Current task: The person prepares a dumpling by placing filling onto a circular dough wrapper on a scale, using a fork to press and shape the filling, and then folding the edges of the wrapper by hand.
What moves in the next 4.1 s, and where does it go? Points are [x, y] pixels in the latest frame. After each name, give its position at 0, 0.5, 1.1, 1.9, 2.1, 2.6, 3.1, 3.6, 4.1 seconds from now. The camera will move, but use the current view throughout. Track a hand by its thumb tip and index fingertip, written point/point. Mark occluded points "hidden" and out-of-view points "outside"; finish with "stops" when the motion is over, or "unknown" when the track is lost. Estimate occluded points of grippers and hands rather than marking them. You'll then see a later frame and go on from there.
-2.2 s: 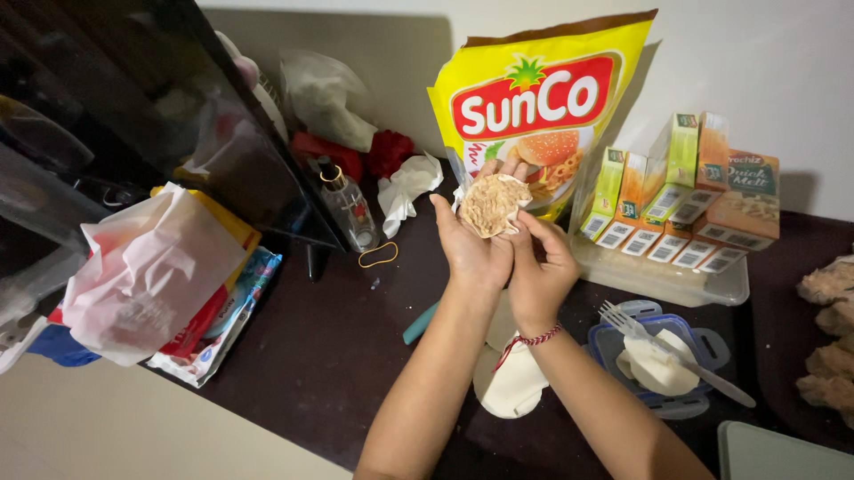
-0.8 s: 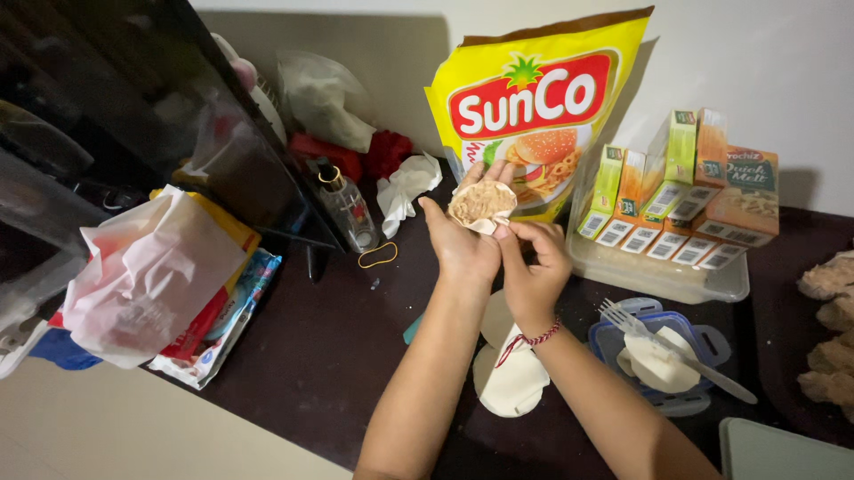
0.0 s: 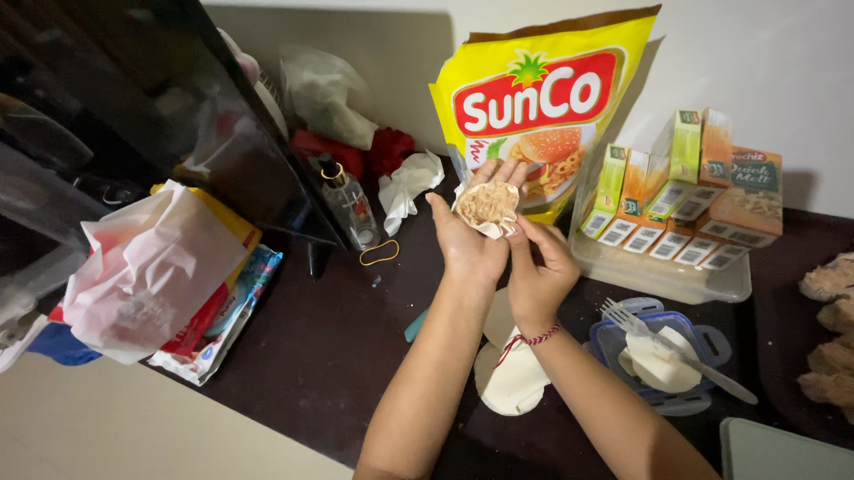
left hand: [427, 193]/[495, 159] [417, 196]/[483, 155] [430, 185]/[502, 156] [416, 195]/[475, 155] [416, 190]/[481, 153] [421, 184]/[494, 156] [437, 174]/[512, 159] [441, 192]/[520, 172] [432, 190]/[506, 156]
right hand: [509, 225]/[519, 215] [515, 227]/[509, 229] [505, 227]/[515, 209] [498, 233]/[507, 221] [499, 230]/[508, 223] [522, 224]/[521, 211] [508, 223]/[512, 206] [519, 228]/[515, 223] [517, 226]/[524, 218]

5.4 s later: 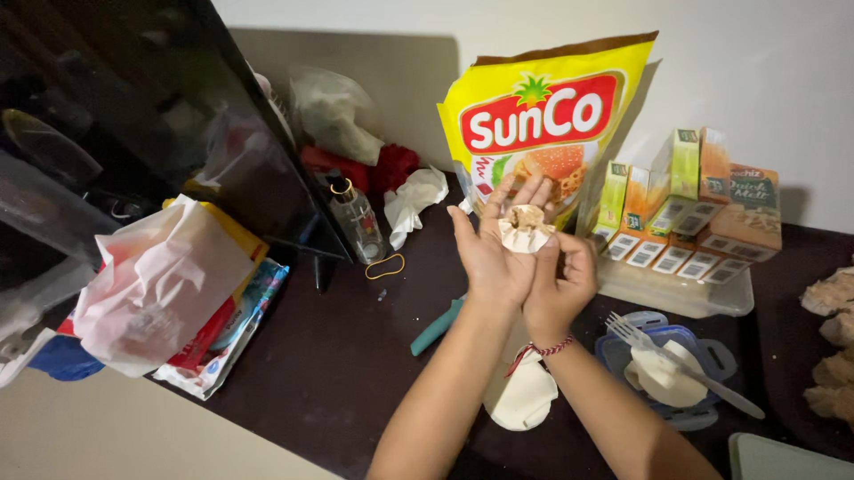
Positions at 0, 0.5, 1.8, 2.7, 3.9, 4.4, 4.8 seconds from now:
filled dumpling with white wrapper: [524, 228] [510, 231] [504, 232] [502, 233] [506, 231] [505, 228] [527, 218]
left hand: [447, 208]/[518, 175] [447, 201]/[520, 173] [439, 205]/[510, 179] [438, 198]/[512, 177] [453, 188]/[532, 175] [459, 191]/[530, 178] [455, 197]/[519, 165]
right hand: [550, 240]/[547, 237] [538, 234]/[539, 227] [523, 241]/[526, 231] [519, 240]/[524, 225] [551, 227]/[542, 209] [536, 227]/[529, 214] [530, 231]/[536, 209]

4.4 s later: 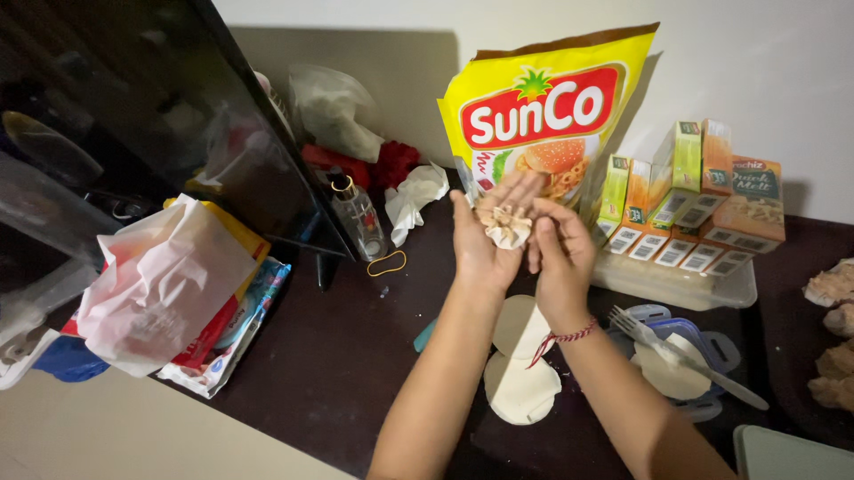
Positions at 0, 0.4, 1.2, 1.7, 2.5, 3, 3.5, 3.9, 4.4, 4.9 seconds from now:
filled dumpling with white wrapper: [506, 224] [528, 213] [529, 219] stops
left hand: [460, 187]/[531, 173] [456, 193]/[520, 160] [581, 247]/[573, 196] [589, 229]/[572, 211] [585, 220]/[561, 207] [580, 228]/[566, 198] [586, 241]/[572, 212] [581, 220]/[569, 195] [584, 222]/[564, 188] [583, 227]/[569, 217]
right hand: [538, 222]/[530, 209] [532, 226]/[537, 204] [556, 225]/[557, 210] [555, 222]/[553, 211] [551, 225]/[552, 212] [548, 230]/[550, 214] [554, 234]/[554, 221] [553, 236]/[554, 220] [556, 230]/[558, 207] [556, 221]/[552, 210]

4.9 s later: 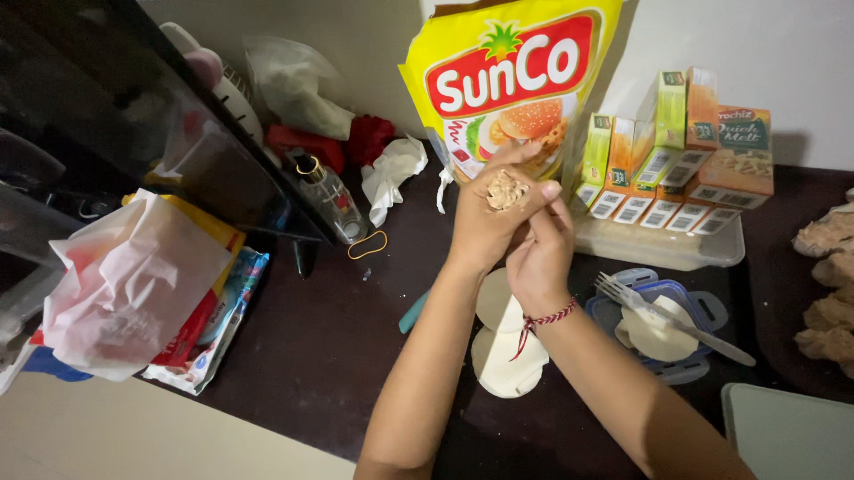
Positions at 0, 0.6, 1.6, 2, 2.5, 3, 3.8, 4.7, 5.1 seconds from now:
filled dumpling with white wrapper: [503, 192] [500, 193] [500, 194] [517, 205] [517, 212] [512, 208] stops
left hand: [557, 196]/[543, 186] [545, 180]/[530, 193] [564, 196]/[543, 194] [567, 217]/[554, 196] [570, 222]/[565, 195] [567, 232]/[557, 210] [565, 230]/[563, 199] [561, 211]/[543, 197] [562, 209]/[544, 201]
right hand: [532, 190]/[528, 178] [538, 212]/[530, 188] [525, 201]/[531, 179] [629, 178]/[528, 169] [602, 221]/[500, 198] [573, 252]/[497, 221] [598, 249]/[504, 197] [547, 254]/[490, 188] [570, 254]/[495, 190]

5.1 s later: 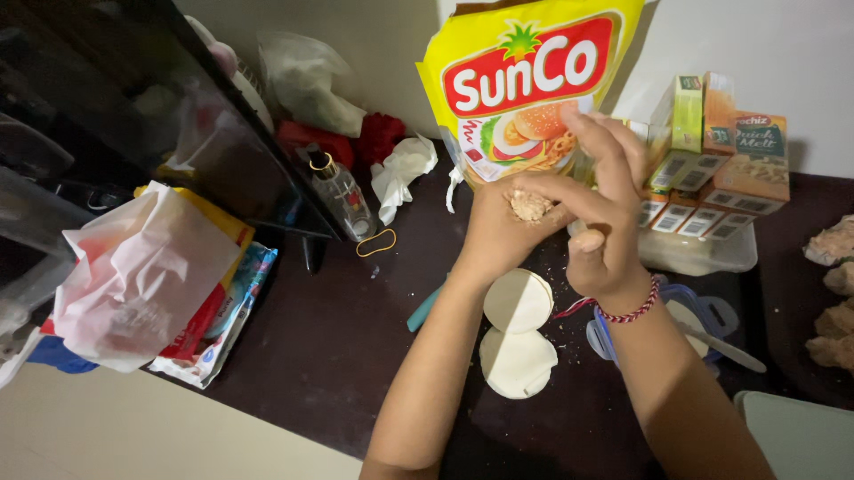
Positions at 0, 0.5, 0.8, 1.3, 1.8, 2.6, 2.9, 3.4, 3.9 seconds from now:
filled dumpling with white wrapper: [528, 204] [519, 201] [499, 185] [524, 177] [517, 189] [522, 195] [525, 196] [534, 203] [546, 214]
left hand: [578, 209]/[560, 200] [580, 212]/[564, 195] [573, 178]/[549, 185] [565, 180]/[540, 172] [571, 184]/[544, 186] [571, 203]/[555, 183] [566, 199]/[556, 174] [580, 212]/[575, 175] [601, 237]/[587, 223]
right hand: [592, 252]/[513, 187] [607, 246]/[512, 180] [581, 202]/[566, 133] [548, 183]/[598, 136] [594, 197]/[608, 130] [597, 263]/[528, 174] [581, 258]/[517, 196] [609, 256]/[525, 196] [662, 260]/[547, 206]

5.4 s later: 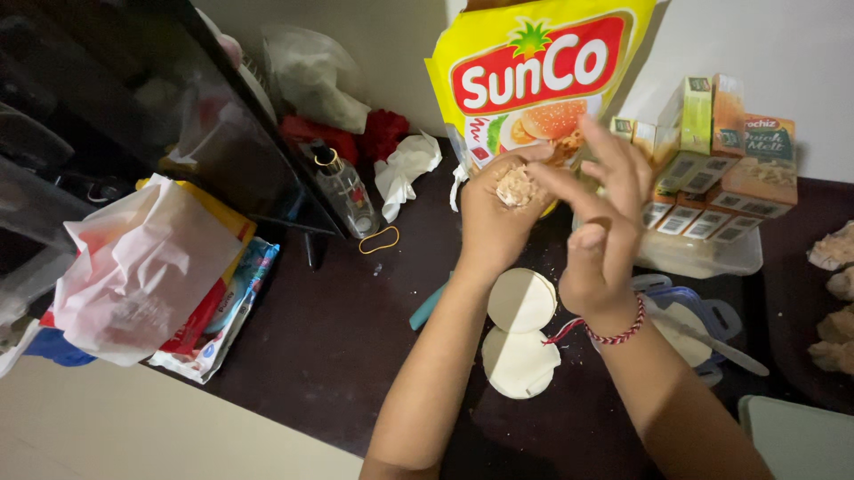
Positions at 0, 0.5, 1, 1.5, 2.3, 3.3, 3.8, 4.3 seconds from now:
filled dumpling with white wrapper: [515, 187] [531, 200] [527, 196] [533, 197] [542, 204] [560, 213] [566, 221] [558, 213]
left hand: [557, 181]/[551, 154] [572, 202]/[571, 171] [575, 199]/[574, 171] [585, 209]/[585, 189] [577, 204]/[575, 187] [601, 230]/[594, 200] [592, 234]/[600, 202] [610, 227]/[587, 220]
right hand: [583, 234]/[527, 168] [585, 234]/[522, 179] [612, 244]/[535, 181] [637, 272]/[535, 197] [605, 267]/[528, 176] [573, 202]/[592, 126] [560, 204]/[576, 130] [587, 189]/[604, 120]

